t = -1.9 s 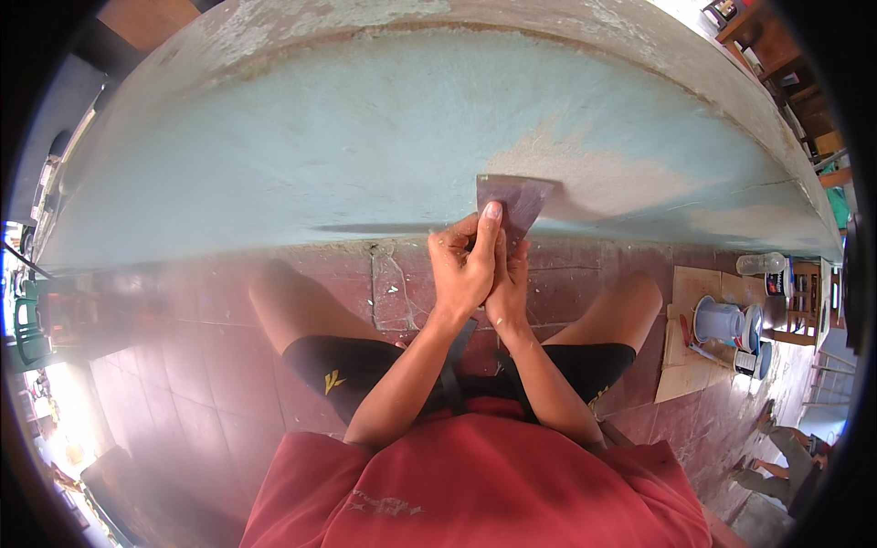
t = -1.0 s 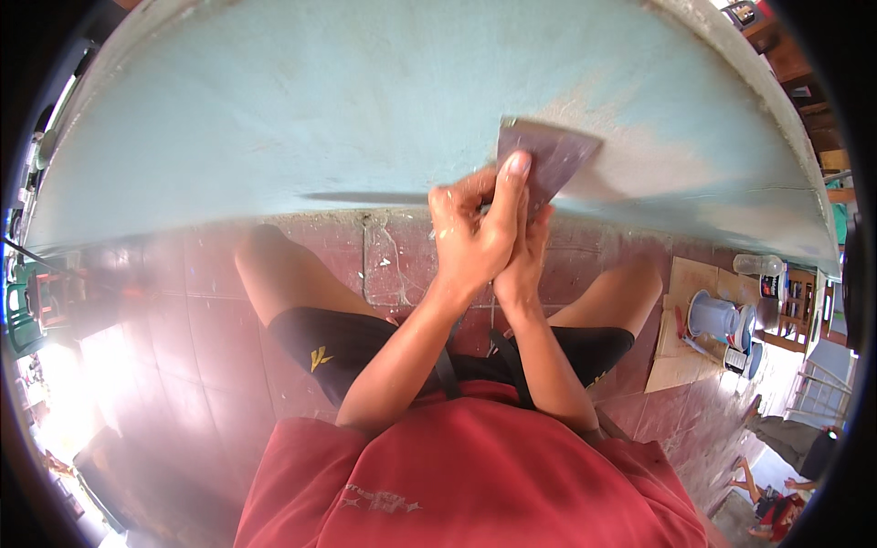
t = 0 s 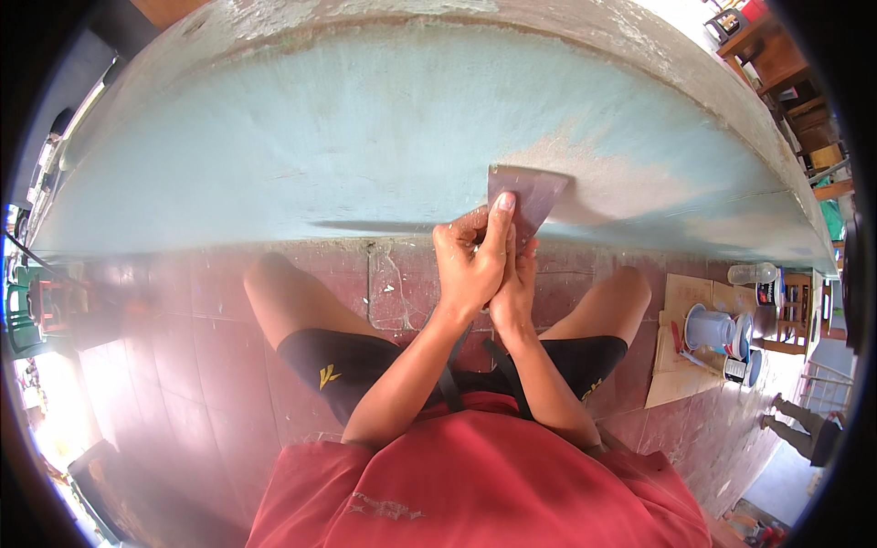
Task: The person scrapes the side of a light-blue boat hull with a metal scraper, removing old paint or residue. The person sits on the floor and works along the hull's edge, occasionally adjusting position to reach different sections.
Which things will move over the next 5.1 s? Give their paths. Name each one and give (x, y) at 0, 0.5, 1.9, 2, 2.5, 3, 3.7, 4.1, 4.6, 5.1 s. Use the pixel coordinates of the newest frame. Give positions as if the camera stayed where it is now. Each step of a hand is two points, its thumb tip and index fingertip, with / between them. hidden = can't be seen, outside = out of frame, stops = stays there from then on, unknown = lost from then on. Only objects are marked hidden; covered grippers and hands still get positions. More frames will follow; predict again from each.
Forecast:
metal paint scraper: (526, 205) (534, 201) (537, 186) (558, 164) (581, 153) (551, 192) (592, 144) (552, 198) (545, 196) (532, 204)
left hand: (509, 191)/(508, 236) (516, 192)/(515, 237) (526, 174)/(524, 233) (544, 152)/(539, 212) (562, 143)/(550, 204) (535, 181)/(525, 230) (569, 141)/(548, 197) (531, 186)/(520, 227) (532, 188)/(524, 223) (509, 187)/(507, 222)
right hand: (503, 225)/(492, 206) (518, 225)/(495, 218) (518, 216)/(482, 229) (533, 197)/(495, 216) (552, 188)/(509, 213) (532, 217)/(501, 227) (548, 189)/(510, 196) (530, 222)/(498, 217) (524, 231)/(493, 210) (517, 230)/(486, 253)

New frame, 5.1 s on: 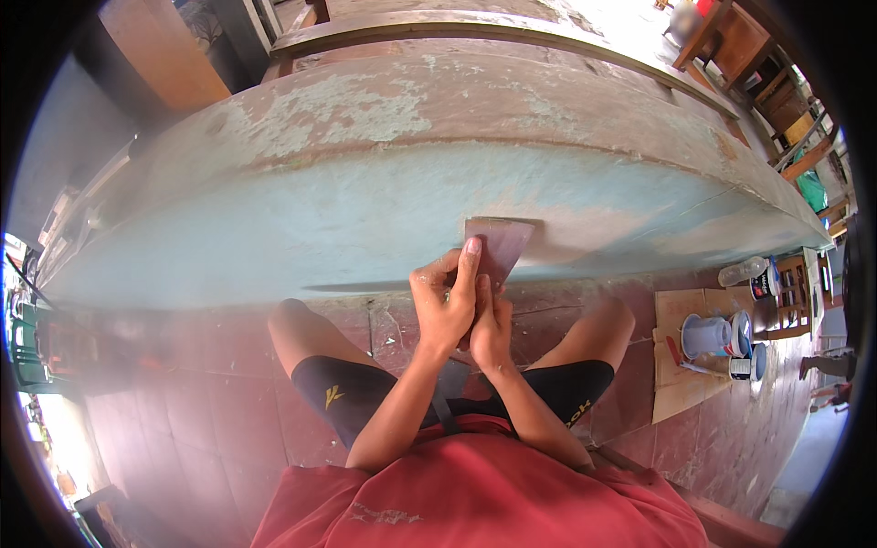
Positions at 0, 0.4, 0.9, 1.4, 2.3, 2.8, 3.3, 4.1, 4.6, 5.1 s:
metal paint scraper: (496, 252) (501, 251) (510, 244) (519, 222) (511, 221) (507, 229) (517, 229) (519, 222) (518, 212) (514, 218)
left hand: (473, 242)/(477, 270) (477, 240)/(480, 273) (485, 232)/(483, 265) (490, 213)/(491, 251) (484, 209)/(494, 251) (482, 215)/(486, 258) (490, 209)/(492, 259) (491, 203)/(491, 254) (488, 194)/(489, 249) (487, 202)/(488, 257)
right hand: (487, 276)/(464, 298) (491, 276)/(469, 297) (494, 268)/(472, 289) (503, 253)/(479, 277) (502, 256)/(478, 296) (497, 261)/(476, 294) (510, 258)/(477, 286) (505, 253)/(480, 288) (505, 248)/(479, 293) (504, 255)/(476, 294)

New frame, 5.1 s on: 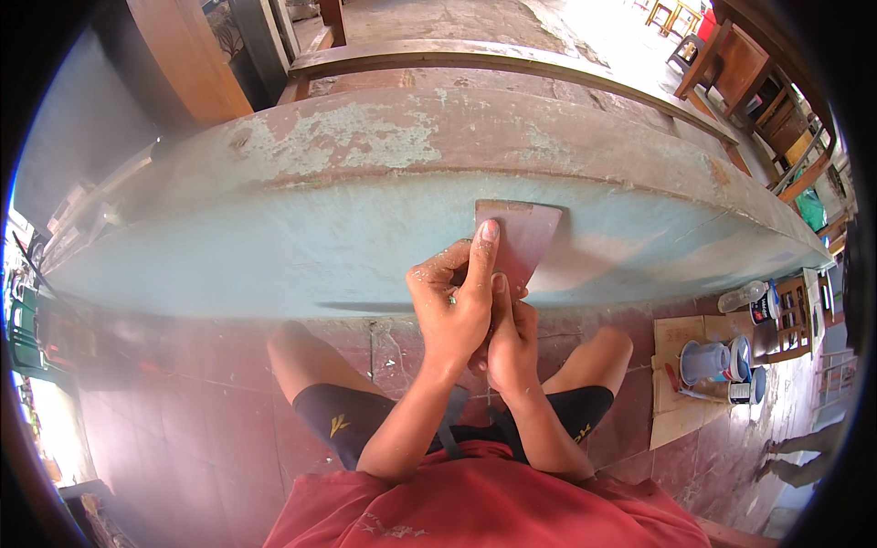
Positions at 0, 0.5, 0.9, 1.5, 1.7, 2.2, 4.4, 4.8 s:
metal paint scraper: (514, 245) (514, 240) (520, 232) (521, 201) (522, 253) (522, 246) (517, 257) (507, 270)
left hand: (489, 230)/(488, 281) (489, 221)/(498, 269) (491, 214)/(494, 271) (491, 191)/(481, 249) (491, 231)/(486, 283) (495, 224)/(493, 280) (490, 225)/(486, 283) (484, 252)/(481, 296)
right hand: (503, 280)/(476, 317) (500, 275)/(477, 324) (511, 271)/(484, 319) (504, 250)/(476, 289) (504, 283)/(477, 312) (508, 282)/(481, 322) (495, 281)/(475, 315) (490, 290)/(469, 318)

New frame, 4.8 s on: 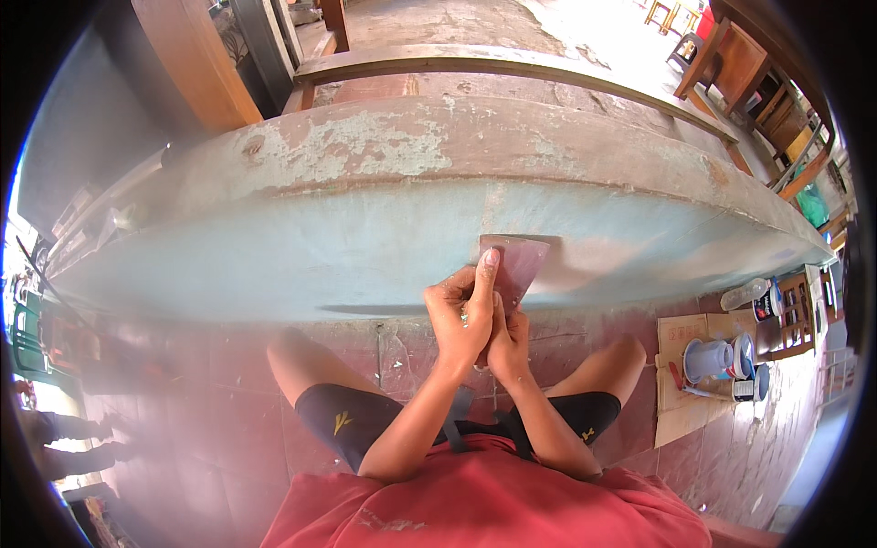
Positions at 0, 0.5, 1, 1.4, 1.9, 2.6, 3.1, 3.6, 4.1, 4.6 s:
metal paint scraper: (513, 270) (506, 273) (506, 272) (515, 245) (515, 252) (509, 273) (506, 265) (509, 259) (508, 271) (520, 260)
left hand: (490, 253)/(488, 295) (483, 252)/(482, 296) (486, 255)/(478, 301) (487, 230)/(485, 279) (491, 235)/(490, 282) (490, 253)/(488, 297) (484, 243)/(477, 293) (485, 235)/(479, 285) (484, 246)/(482, 296) (492, 240)/(491, 285)
right hand: (496, 290)/(476, 317) (489, 289)/(469, 309) (490, 294)/(470, 316) (493, 272)/(474, 301) (495, 275)/(476, 304) (496, 290)/(476, 313) (490, 286)/(468, 311) (490, 278)/(468, 307) (493, 293)/(471, 319) (496, 283)/(479, 313)

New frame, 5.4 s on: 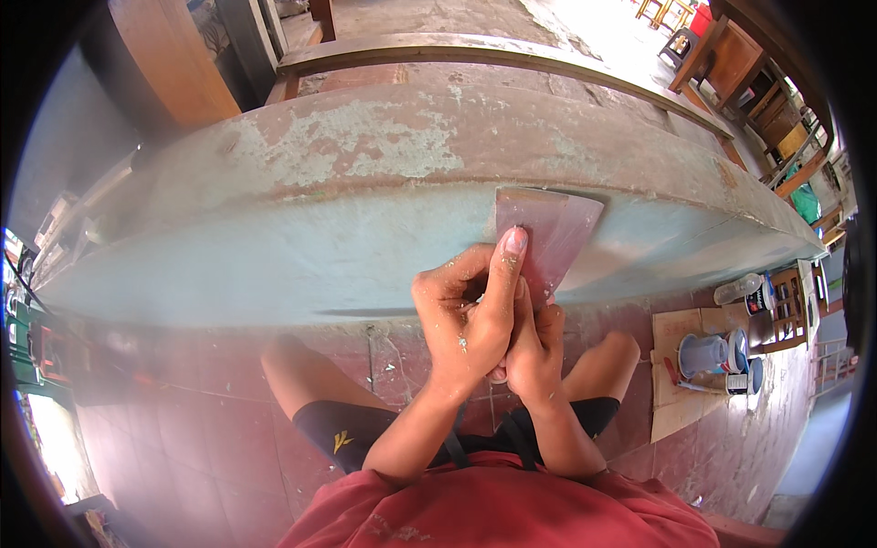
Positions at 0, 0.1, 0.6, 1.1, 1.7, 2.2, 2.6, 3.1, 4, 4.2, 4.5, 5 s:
metal paint scraper: (543, 247) (539, 258) (545, 251) (535, 262) (542, 257) (542, 255) (536, 251) (508, 252) (486, 237) (501, 248) (508, 257) (522, 265)
left hand: (511, 240)/(517, 284) (511, 248)/(515, 289) (513, 245)/(516, 287) (509, 251)/(513, 292) (510, 246)/(513, 288) (513, 242)/(514, 292) (512, 240)/(511, 288) (484, 243)/(498, 288) (472, 224)/(478, 271) (474, 232)/(493, 276) (484, 246)/(486, 300) (501, 242)/(498, 300)
right hand: (512, 291)/(486, 307) (513, 294)/(486, 311) (514, 295)/(484, 313) (511, 299)/(482, 310) (511, 295)/(482, 314) (517, 288)/(489, 320) (512, 289)/(490, 327) (495, 291)/(460, 306) (485, 285)/(446, 290) (484, 288)/(456, 297) (488, 300)/(468, 333) (502, 290)/(474, 327)

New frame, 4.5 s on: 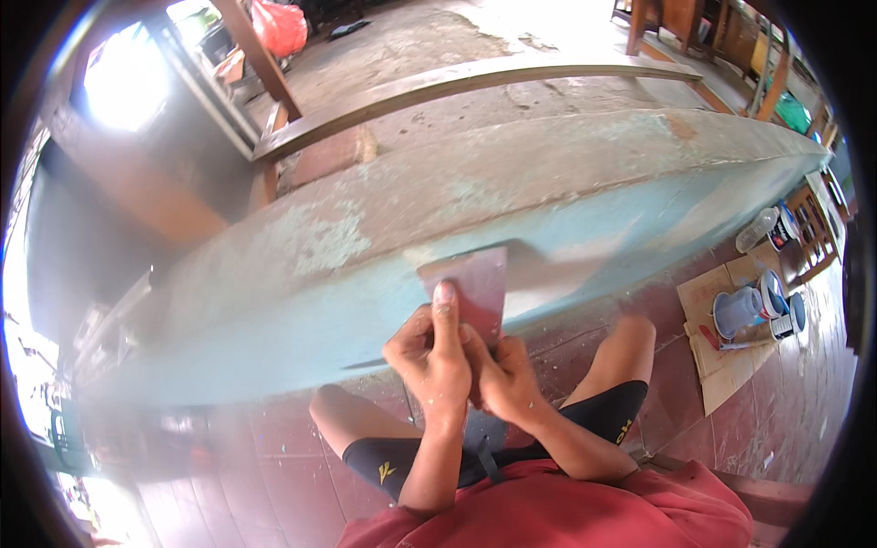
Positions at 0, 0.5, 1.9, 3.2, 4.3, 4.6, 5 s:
metal paint scraper: (473, 292) (482, 297) (489, 263) (516, 278) (510, 263) (505, 255) (508, 324)
left hand: (441, 291)/(459, 337) (449, 286)/(466, 335) (447, 257)/(473, 307) (478, 270)/(495, 294) (452, 264)/(497, 265) (457, 260)/(498, 286) (483, 321)/(493, 345)
right hand: (465, 334)/(458, 366) (472, 323)/(460, 361) (479, 305)/(474, 347) (522, 329)/(516, 351) (519, 316)/(525, 345) (523, 314)/(530, 340) (512, 348)/(502, 386)

